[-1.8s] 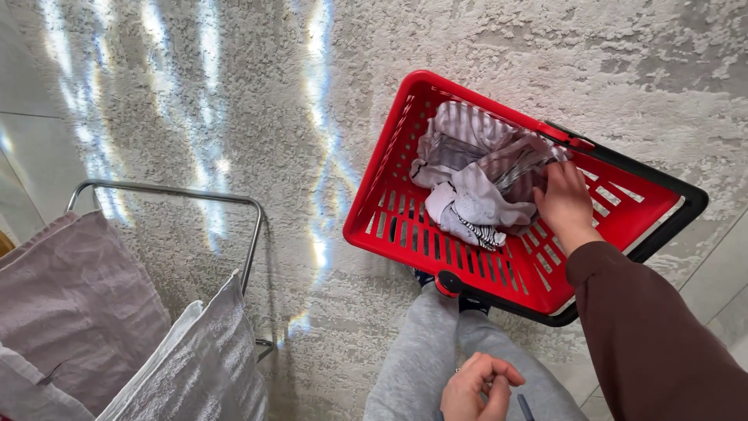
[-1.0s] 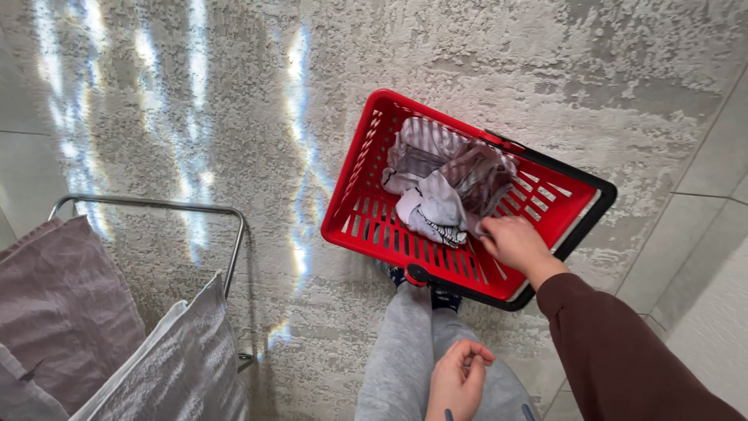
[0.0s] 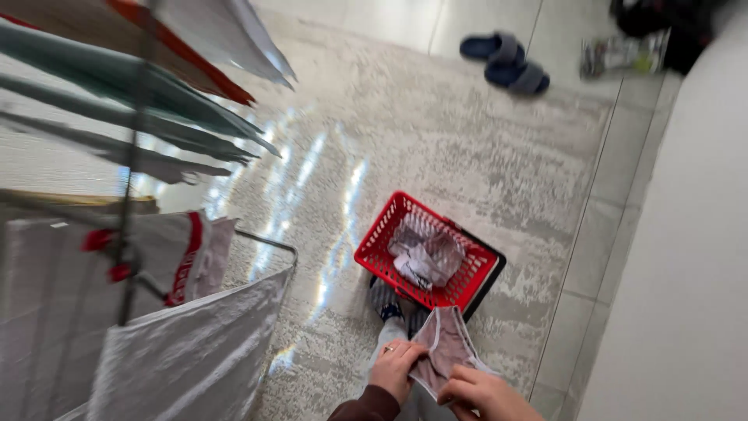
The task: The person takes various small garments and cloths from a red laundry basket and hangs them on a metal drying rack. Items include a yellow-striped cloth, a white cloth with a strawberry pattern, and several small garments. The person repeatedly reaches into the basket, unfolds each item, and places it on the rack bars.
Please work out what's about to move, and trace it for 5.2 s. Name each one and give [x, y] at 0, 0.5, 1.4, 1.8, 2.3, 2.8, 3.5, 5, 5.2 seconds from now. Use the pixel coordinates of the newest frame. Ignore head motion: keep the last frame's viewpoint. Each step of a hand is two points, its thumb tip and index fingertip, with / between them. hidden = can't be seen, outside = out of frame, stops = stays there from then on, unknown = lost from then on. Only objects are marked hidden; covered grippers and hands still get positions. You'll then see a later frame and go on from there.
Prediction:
dusty mauve underwear with light trim: [443, 349] [360, 412] outside outside outside outside outside outside outside
left hand: [410, 374]/[426, 350] outside outside outside outside outside outside outside outside
right hand: [452, 396]/[441, 401] [440, 406]/[416, 382] outside outside outside/[133, 400] outside [101, 411]/[110, 403] [133, 382]/[126, 372] [238, 363]/[229, 353]

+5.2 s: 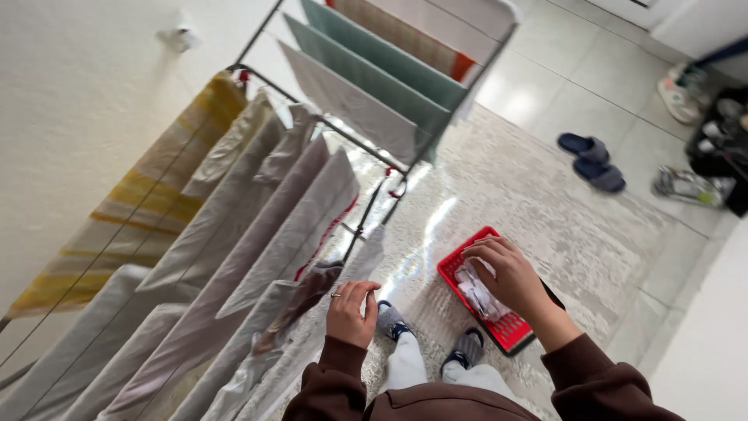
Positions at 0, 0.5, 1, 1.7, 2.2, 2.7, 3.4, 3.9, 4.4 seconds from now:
white underwear: hidden hidden hidden hidden [517, 294] [516, 294] [520, 303] [526, 337] [523, 352]
left hand: [369, 294]/[378, 289] [464, 315]/[475, 318] [499, 326]/[510, 329] [485, 325]/[491, 327] [490, 327]/[497, 330] [495, 329]/[501, 332] [485, 345]/[490, 348] [510, 352]/[509, 349] [466, 358]/[471, 352]
right hand: [472, 263]/[464, 256] [603, 326]/[594, 317] [601, 342]/[594, 339] [521, 306]/[518, 305] [505, 305]/[511, 295] [504, 308]/[512, 297] [510, 325]/[508, 319] [558, 373]/[551, 364] [581, 363]/[572, 360]

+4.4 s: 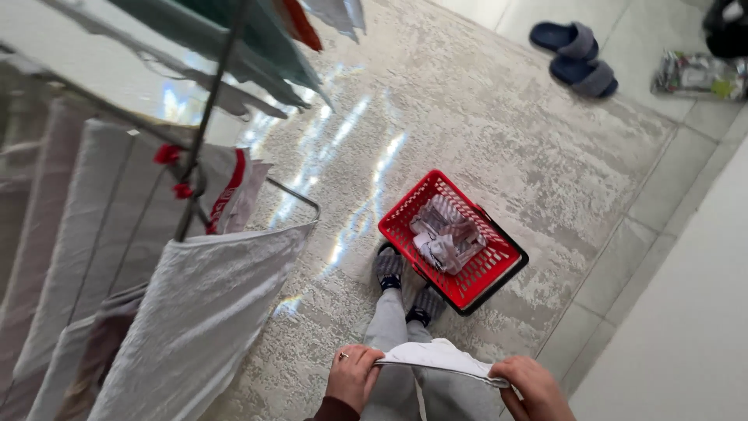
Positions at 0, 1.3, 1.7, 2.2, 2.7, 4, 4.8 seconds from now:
white underwear: [438, 360] [112, 397] outside outside outside [29, 227] [74, 257]
left hand: [376, 366]/[382, 358] outside outside outside outside [38, 313]/[40, 306] [47, 300]/[47, 292]
right hand: [501, 381]/[491, 376] outside outside outside outside [68, 231]/[96, 218] [71, 222]/[71, 219]

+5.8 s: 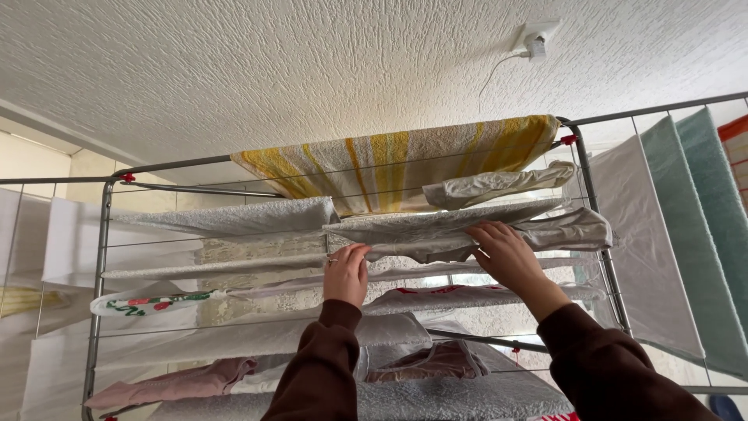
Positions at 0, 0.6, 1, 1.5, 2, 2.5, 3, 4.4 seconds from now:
left hand: [364, 263]/[369, 252] [449, 324]/[460, 323] [549, 412]/[560, 417] outside outside outside outside outside
right hand: [474, 253]/[468, 233] [582, 324]/[570, 311] outside outside outside outside outside outside

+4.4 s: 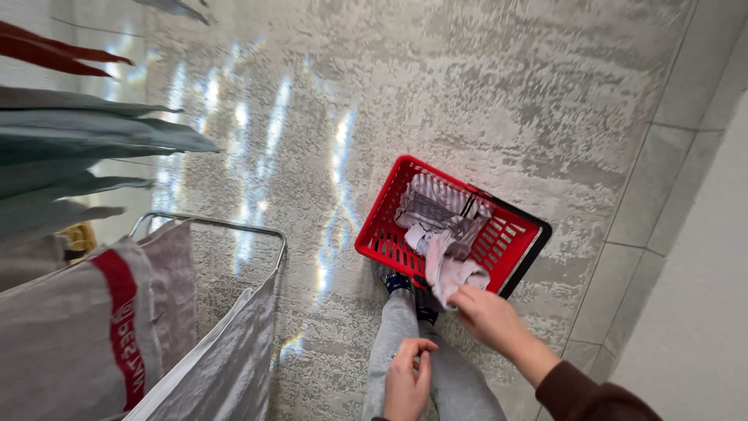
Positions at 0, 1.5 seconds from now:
pale pink underwear: [450, 269] outside
left hand: [425, 355]/[436, 349] outside
right hand: [457, 314]/[452, 306] outside

